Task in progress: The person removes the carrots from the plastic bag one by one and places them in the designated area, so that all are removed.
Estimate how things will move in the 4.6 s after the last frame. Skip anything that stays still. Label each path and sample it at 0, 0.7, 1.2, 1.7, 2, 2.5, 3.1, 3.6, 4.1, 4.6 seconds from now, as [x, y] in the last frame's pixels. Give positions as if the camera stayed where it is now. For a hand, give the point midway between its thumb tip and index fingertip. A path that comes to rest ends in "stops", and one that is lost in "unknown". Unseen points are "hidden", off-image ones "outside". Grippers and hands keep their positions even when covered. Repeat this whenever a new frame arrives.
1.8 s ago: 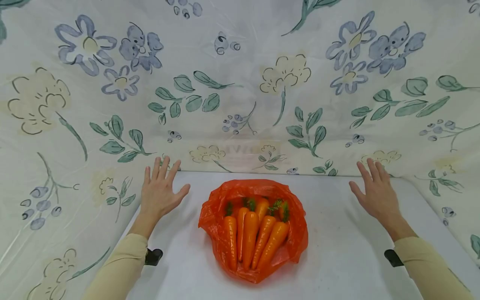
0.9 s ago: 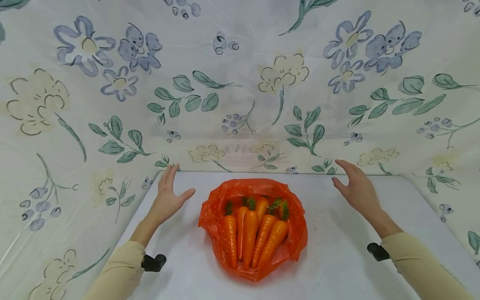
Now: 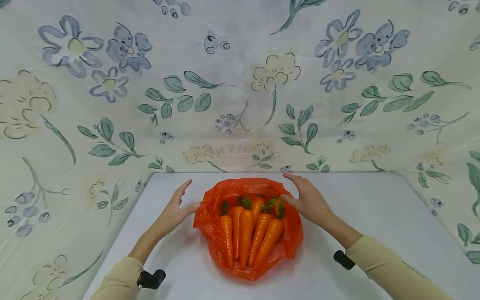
orange carrot with green top: [245, 233] [245, 233] [245, 233] [244, 235] [245, 235] [245, 236] [246, 234] [251, 228] [250, 226] [263, 218]
left hand: [185, 191] [194, 204] [200, 208] [200, 214] stops
right hand: [270, 186] [238, 211] [237, 216] [234, 215] [235, 217] [235, 218] [234, 214] [236, 207] [234, 205] [247, 196]

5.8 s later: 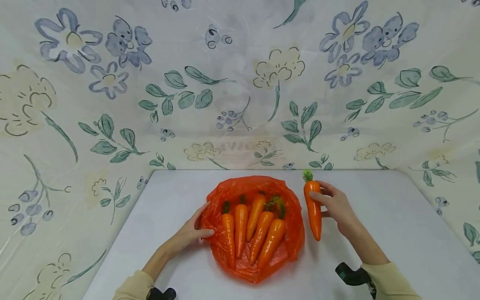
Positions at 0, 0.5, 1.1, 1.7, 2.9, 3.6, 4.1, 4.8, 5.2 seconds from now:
orange carrot with green top: [313, 207] [321, 213] [318, 220] [318, 222] stops
right hand: [299, 187] [307, 195] [302, 202] [303, 205] [309, 202] [293, 197] [280, 198] [259, 199] [245, 203]

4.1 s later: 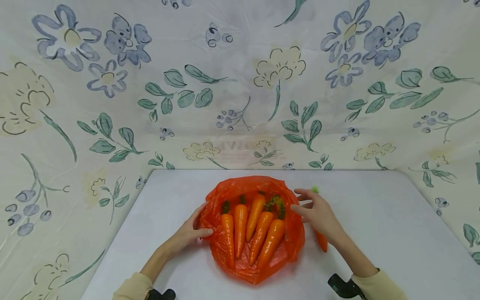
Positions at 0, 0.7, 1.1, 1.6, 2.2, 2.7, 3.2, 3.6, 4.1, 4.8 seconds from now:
right hand: [280, 198] [259, 199] [245, 203] [230, 208] [227, 208] [224, 209] [223, 208] [223, 210] [224, 208] [227, 205]

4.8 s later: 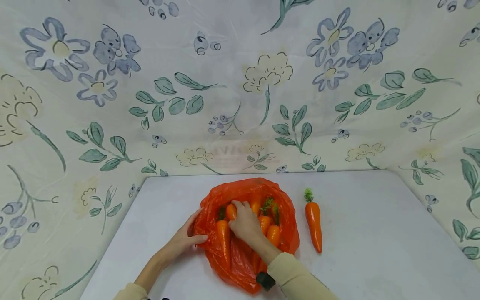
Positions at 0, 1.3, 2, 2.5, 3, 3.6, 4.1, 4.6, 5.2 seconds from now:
orange carrot with green top: [235, 227] [239, 234] [242, 237] [248, 232] [256, 226] [271, 219] [294, 211] [314, 217] [328, 220]
right hand: [220, 210] [222, 216] [224, 217] [229, 212] [238, 204] [255, 197] [278, 190] [299, 195] [312, 201]

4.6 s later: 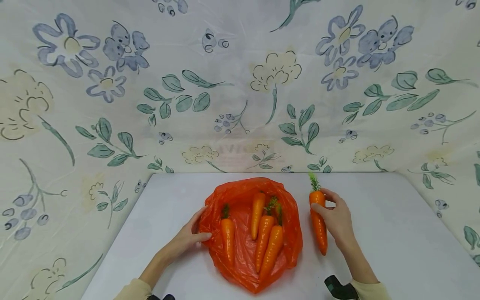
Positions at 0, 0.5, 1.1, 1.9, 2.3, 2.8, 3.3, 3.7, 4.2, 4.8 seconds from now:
orange carrot with green top: [319, 218] [333, 222] [337, 227] stops
right hand: [304, 196] [317, 202] [322, 208] [319, 208] [319, 208] [320, 208] [324, 206] [317, 201] [294, 197] [275, 199]

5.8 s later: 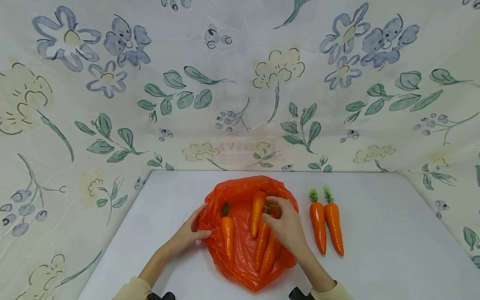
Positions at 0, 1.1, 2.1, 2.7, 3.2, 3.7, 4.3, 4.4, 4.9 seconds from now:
right hand: [253, 205] [235, 217] [218, 224] [215, 224] [216, 226] [217, 225] [220, 218] stops

